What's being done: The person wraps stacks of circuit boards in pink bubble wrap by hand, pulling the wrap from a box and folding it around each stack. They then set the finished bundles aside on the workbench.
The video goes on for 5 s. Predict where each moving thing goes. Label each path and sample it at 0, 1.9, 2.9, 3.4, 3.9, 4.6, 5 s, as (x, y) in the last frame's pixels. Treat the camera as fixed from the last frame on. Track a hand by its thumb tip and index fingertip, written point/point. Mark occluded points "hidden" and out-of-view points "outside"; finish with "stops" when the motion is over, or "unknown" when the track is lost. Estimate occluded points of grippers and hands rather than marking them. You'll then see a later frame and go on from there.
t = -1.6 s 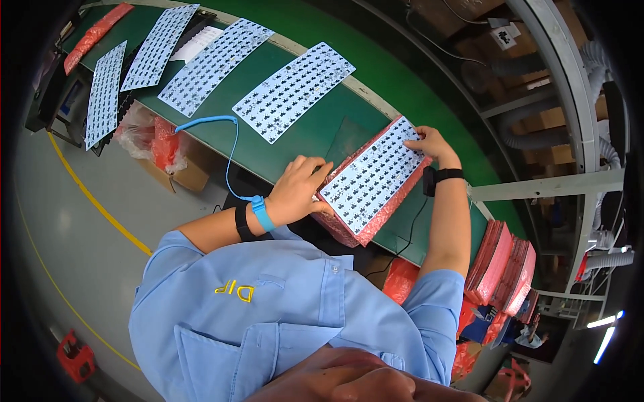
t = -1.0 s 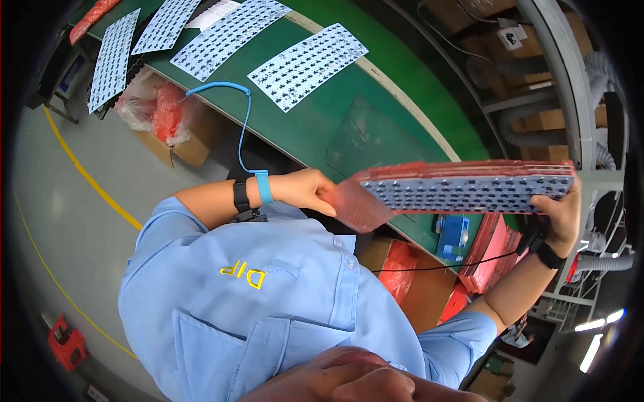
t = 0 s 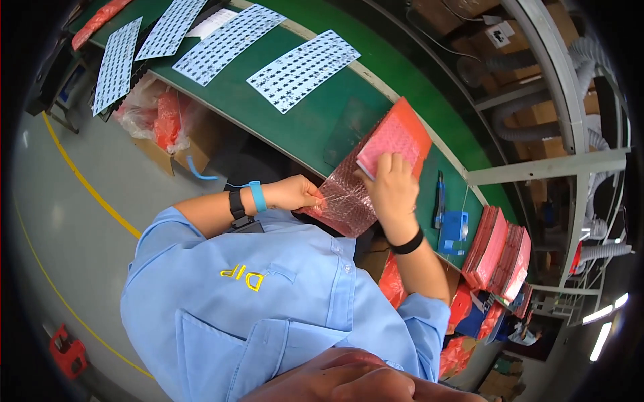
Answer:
stack of circuit boards in pink bubble wrap: (394, 144) (386, 153) (438, 156) (474, 142) (390, 147) (372, 143) (380, 142)
white keyboard circuit board: (304, 69) (383, 149) (442, 169) (471, 147) hidden hidden hidden
white keyboard circuit board: hidden hidden hidden (284, 4) (284, 4) (284, 4) (350, 3)
left hand: (319, 203)/(324, 204) (336, 181)/(337, 161) (354, 188)/(358, 170) (324, 197)/(326, 195) (327, 212)/(333, 209) (326, 54)/(315, 38) (323, 25)/(306, 0)
right hand: (375, 168)/(386, 164) (370, 195)/(367, 183) (505, 155)/(511, 120) (513, 163)/(527, 140) (359, 184)/(384, 176) (347, 198)/(362, 174) (374, 210)/(379, 201)

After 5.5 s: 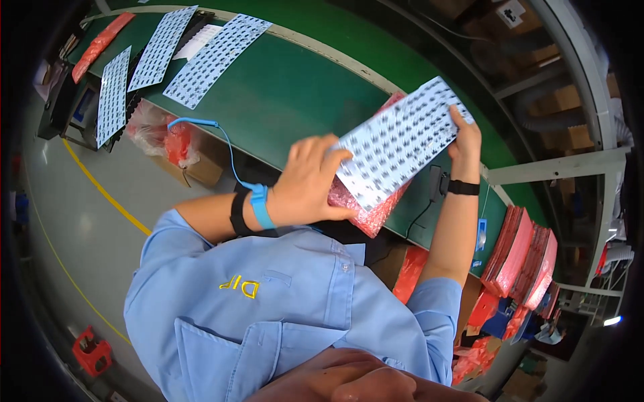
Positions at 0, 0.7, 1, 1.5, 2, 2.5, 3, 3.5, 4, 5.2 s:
stack of circuit boards in pink bubble wrap: (374, 191) (371, 170) (373, 167) (385, 164) (361, 199) (357, 204) (410, 204) (468, 208) (544, 213) (355, 226)
white keyboard circuit board: (401, 142) (349, 159) (350, 152) (357, 154) (382, 206) (398, 212) (418, 220) (499, 199) (544, 186) hidden
left hand: (349, 207)/(349, 151) (323, 203)/(331, 169) (322, 201)/(329, 169) (321, 199)/(324, 171) (280, 177)/(289, 161) (272, 187)/(289, 173) (304, 176)/(312, 154) (345, 152)/(344, 132) (294, 198)/(299, 195) (341, 162)/(385, 193)
right hand: (456, 105)/(452, 101) (408, 125)/(428, 123) (410, 120)/(423, 116) (438, 121)/(435, 106) (405, 219)/(425, 210) (401, 224)/(420, 219) (473, 239)/(495, 223) unknown

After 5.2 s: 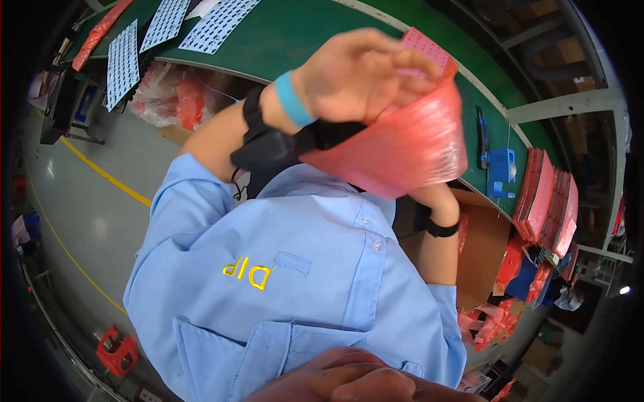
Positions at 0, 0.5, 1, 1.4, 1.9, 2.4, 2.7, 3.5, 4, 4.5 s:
stack of circuit boards in pink bubble wrap: (408, 121) (418, 92) (412, 93) (418, 86) (403, 100) (440, 76) (529, 40) (401, 109) (389, 110) (488, 68)
left hand: (391, 46)/(434, 79) (431, 34)/(422, 35) (419, 97)/(412, 94) (440, 31)/(446, 24) (415, 52)/(401, 45) (473, 18)/(475, 25) outside (403, 72)/(409, 66) (415, 55)/(407, 53) (505, 6)/(506, 4)
right hand: (397, 161)/(398, 139) (514, 39)/(508, 27) (445, 110)/(446, 133) (462, 60)/(455, 56) (441, 63)/(441, 61) (501, 44)/(497, 36) (557, 38)/(556, 30) (442, 86)/(442, 76) (441, 75)/(443, 77) (535, 45)/(536, 34)

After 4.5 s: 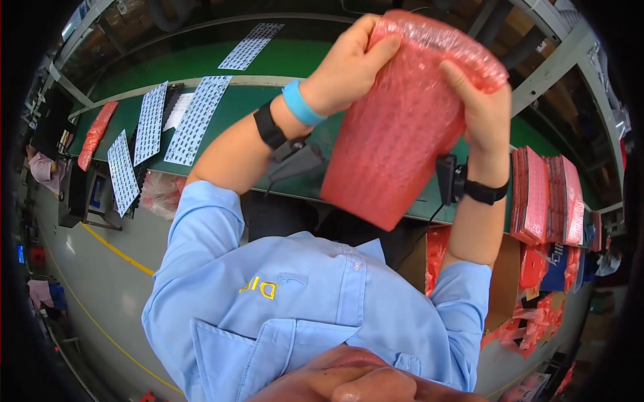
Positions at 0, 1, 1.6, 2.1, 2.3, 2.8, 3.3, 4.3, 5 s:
stack of circuit boards in pink bubble wrap: (404, 121) (363, 153) (368, 153) (367, 154) (367, 155) (362, 154) (358, 152) (391, 152) (543, 203)
white keyboard circuit board: (251, 46) (251, 46) (251, 46) (251, 46) (251, 46) (251, 46) (251, 46) (345, 49) (253, 120)
piece of clear tape: hidden hidden hidden hidden (483, 228) (367, 186) (353, 181) hidden hidden
left hand: (402, 41)/(406, 36) (330, 183)/(325, 170) (337, 216)/(346, 206) (337, 215)/(345, 205) (336, 214)/(344, 205) (339, 214)/(347, 203) (340, 213)/(351, 200) (339, 73)/(316, 49) (240, 169)/(221, 148)
right hand: (446, 67)/(446, 52) (366, 190)/(376, 195) (504, 202)/(502, 212) (501, 228)/(494, 233) (485, 227)/(482, 235) (378, 188)/(395, 188) (357, 175)/(371, 162) (402, 185)/(395, 177) (544, 255)/(546, 242)

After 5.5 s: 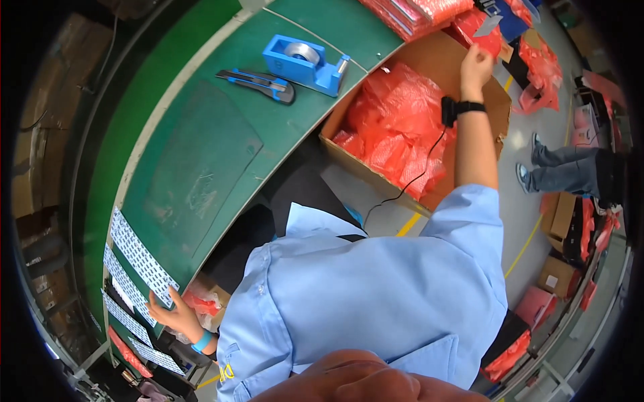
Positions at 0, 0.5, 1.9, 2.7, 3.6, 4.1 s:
long pink bubble wrap strip: hidden (398, 111) (269, 206) (301, 206) (290, 203) (293, 221)
left hand: (170, 287)/(152, 290) (167, 260)/(152, 251) (238, 266)/(230, 257) (190, 235)/(181, 232) (240, 223)/(231, 210) (277, 199)/(261, 180)
right hand: (468, 43)/(471, 49) (392, 115)/(390, 122) (312, 164)/(312, 159) (354, 146)/(356, 121) (281, 227)/(277, 224) (303, 232)/(305, 222)

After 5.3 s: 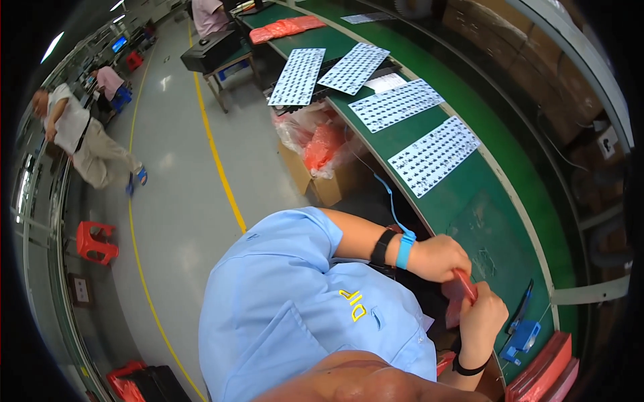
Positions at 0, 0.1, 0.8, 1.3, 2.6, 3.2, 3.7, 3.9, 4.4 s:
white keyboard circuit board: (435, 156) (435, 156) (435, 156) (435, 156) (435, 156) (445, 156) (525, 265) (519, 275) (510, 254)
long pink bubble wrap strip: (461, 289) (462, 289) (528, 265) (539, 326) (479, 248) (496, 240) (518, 227) (484, 233) (547, 273)
left hand: (453, 286)/(467, 277) (451, 266)/(463, 266) (414, 225)/(417, 219) (444, 296)/(467, 282) (402, 269)/(400, 270) (420, 184)/(421, 145) (488, 257)/(513, 212) (518, 200)/(513, 184) (539, 215)/(541, 229)
right hand: (475, 306)/(477, 295) (481, 318)/(482, 307) unknown

